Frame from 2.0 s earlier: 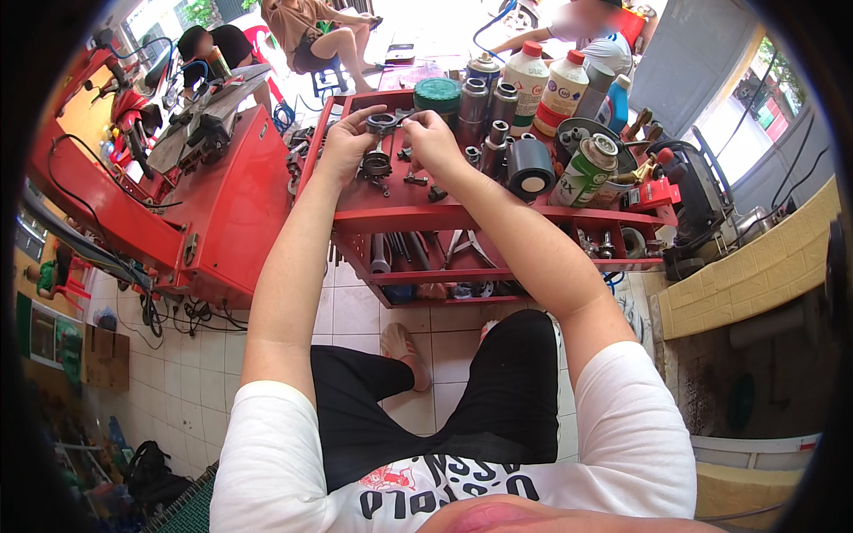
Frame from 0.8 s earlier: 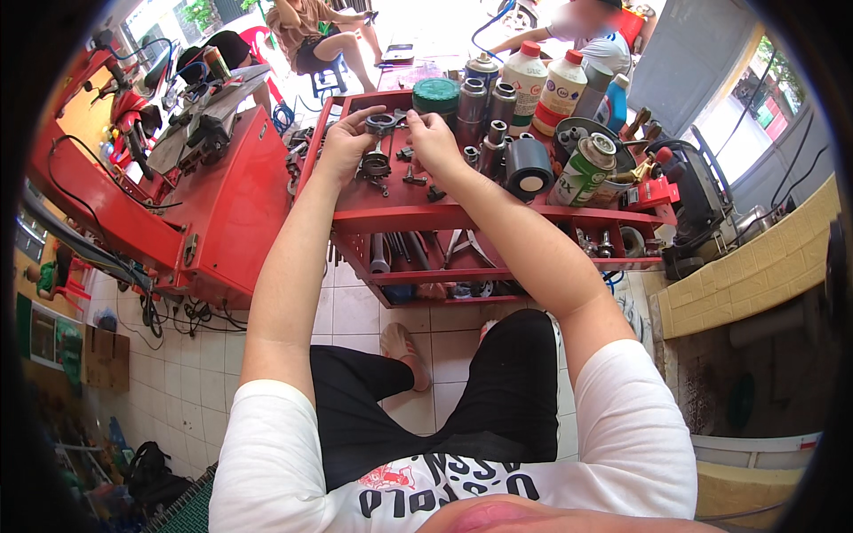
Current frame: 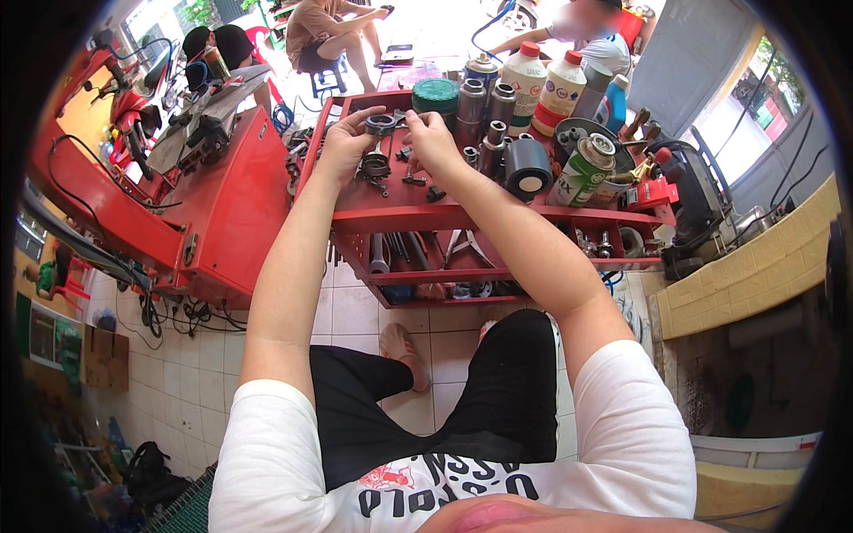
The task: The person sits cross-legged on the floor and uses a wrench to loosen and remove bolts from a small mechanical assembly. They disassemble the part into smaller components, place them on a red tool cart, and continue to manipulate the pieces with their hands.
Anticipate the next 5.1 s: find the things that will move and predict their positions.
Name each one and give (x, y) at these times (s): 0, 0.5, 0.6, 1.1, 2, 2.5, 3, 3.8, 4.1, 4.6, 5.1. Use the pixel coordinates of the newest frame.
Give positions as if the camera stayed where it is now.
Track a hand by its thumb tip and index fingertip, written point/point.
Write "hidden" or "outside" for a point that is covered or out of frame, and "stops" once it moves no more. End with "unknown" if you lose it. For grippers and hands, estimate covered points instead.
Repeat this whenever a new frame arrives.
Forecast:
small thin metal wrench: (401, 119) (418, 115) (407, 118) (407, 119) (407, 119) (404, 118) (414, 113) (405, 121) stops

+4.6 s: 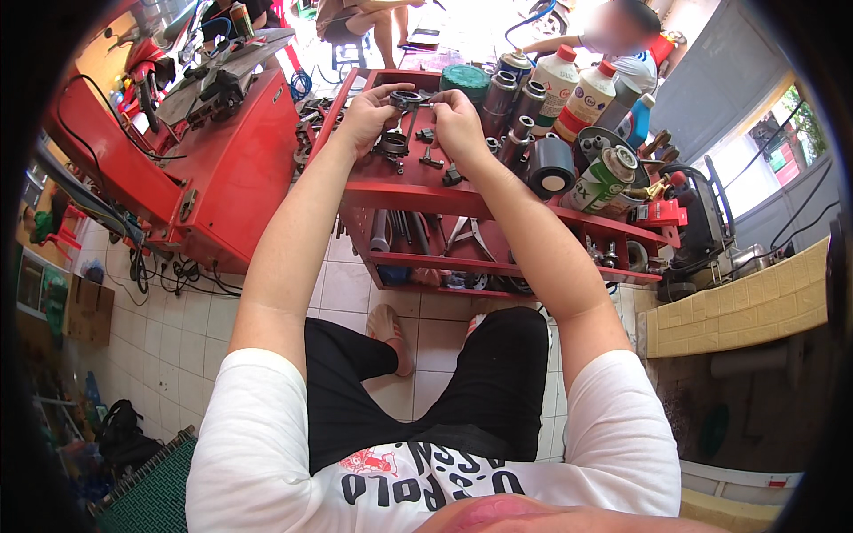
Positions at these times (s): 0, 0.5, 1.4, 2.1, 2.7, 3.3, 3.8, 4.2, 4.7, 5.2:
metal mechanical assembly with ring top: (399, 119) (398, 117) (399, 115) (394, 113) (421, 120) (425, 120) (438, 121) stops
left hand: (402, 109)/(413, 88) (401, 107)/(411, 86) (400, 105)/(410, 87) (388, 95)/(397, 93) (406, 100)/(420, 115) (409, 100)/(420, 118) (417, 103)/(420, 96) (436, 143)/(430, 106) (423, 113)/(419, 94) (429, 158)/(428, 151)
right hand: (438, 103)/(431, 104) (436, 95)/(434, 103) (437, 107)/(430, 105) (397, 139)/(420, 112) (435, 100)/(455, 87) (434, 98)/(458, 83) (440, 97)/(467, 79) (426, 102)/(457, 82) (437, 104)/(464, 85) (433, 103)/(462, 84)

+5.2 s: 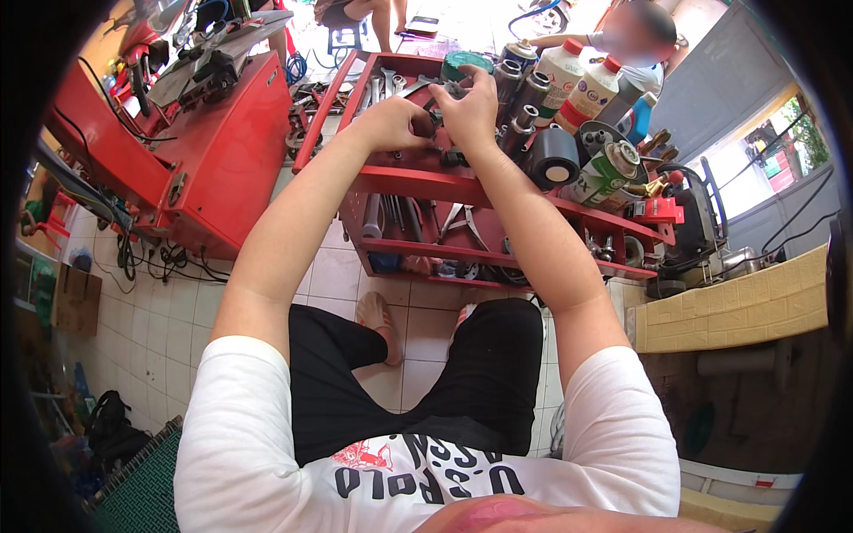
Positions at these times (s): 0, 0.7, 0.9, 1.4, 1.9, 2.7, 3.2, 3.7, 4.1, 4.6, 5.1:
metal mechanical assembly with ring top: (437, 108) (431, 107) (424, 105) (426, 106) (427, 100) (431, 88) stops
small metal bolt: hidden hidden hidden hidden (430, 142) (409, 107) (403, 106) (405, 104) (406, 110) stops
left hand: (426, 143)/(425, 136) (419, 150)/(425, 138) (416, 143)/(424, 129) (409, 142)/(414, 132) (418, 144)/(428, 132) (398, 117)/(407, 107) (406, 120)/(407, 100) (405, 118)/(404, 95) (405, 116)/(402, 91) (403, 117)/(399, 97) (403, 119)/(399, 99)
right hand: (434, 88)/(464, 70) (420, 92)/(441, 70) (421, 87)/(440, 68) (423, 86)/(442, 69) (439, 75)/(448, 64) (409, 107)/(417, 99) (406, 107)/(413, 101) (406, 105)/(413, 101) (408, 106)/(415, 107) (417, 116)/(429, 116) (405, 135)/(414, 120)

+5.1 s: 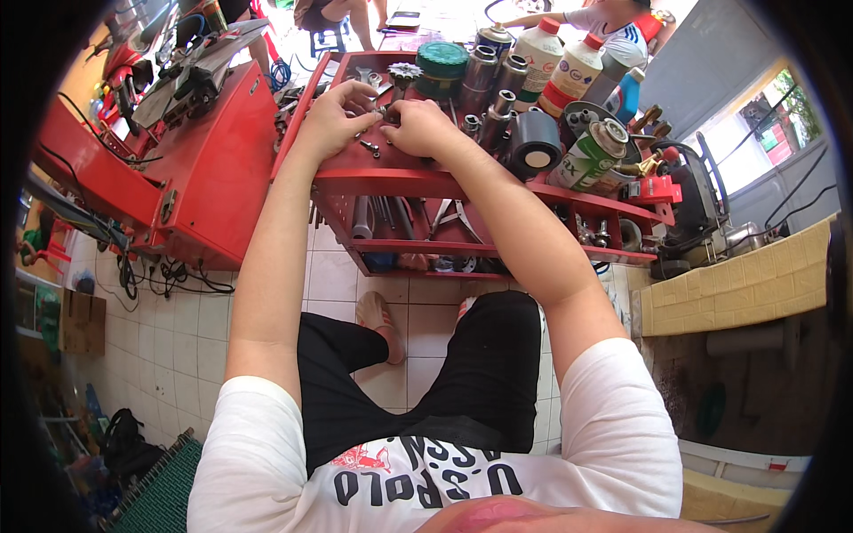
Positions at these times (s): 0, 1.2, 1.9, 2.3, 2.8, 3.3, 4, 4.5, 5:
right hand: (384, 133)/(393, 116) (385, 132)/(396, 114) (388, 97)/(391, 120) (381, 102)/(386, 112) (379, 105)/(385, 113) (382, 109)/(387, 115) stops

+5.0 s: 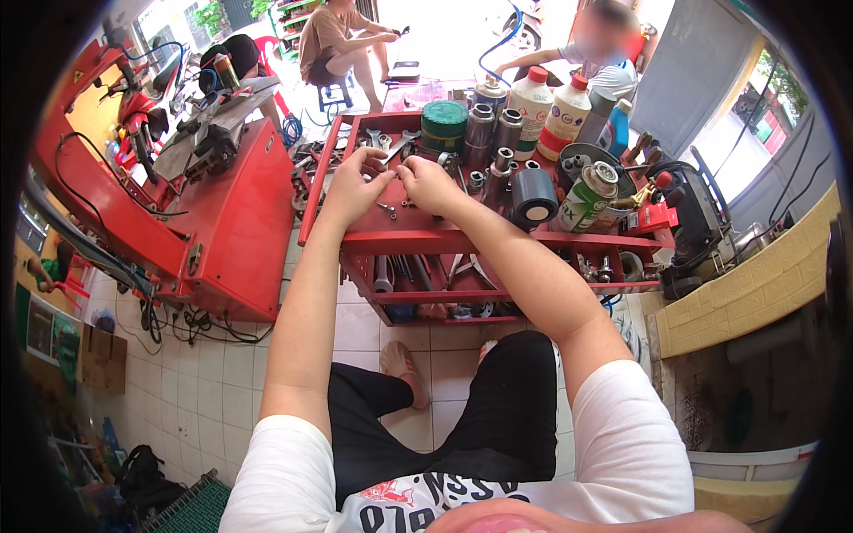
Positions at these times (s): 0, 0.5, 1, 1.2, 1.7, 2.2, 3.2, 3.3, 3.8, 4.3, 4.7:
small metal bolt: (395, 169) (386, 167) (376, 157) (390, 165) (385, 158) (382, 150) (381, 148) (387, 154) (385, 154) (386, 159) (381, 161)
left hand: (390, 174)/(383, 157) (387, 169)/(377, 150) (381, 163)/(371, 147) (386, 165)/(377, 148) (388, 160)/(372, 146) (388, 157)/(372, 144) (387, 154)/(371, 148) (387, 157)/(373, 151) (387, 156)/(373, 153) (387, 161)/(379, 158) (381, 160)/(380, 162)

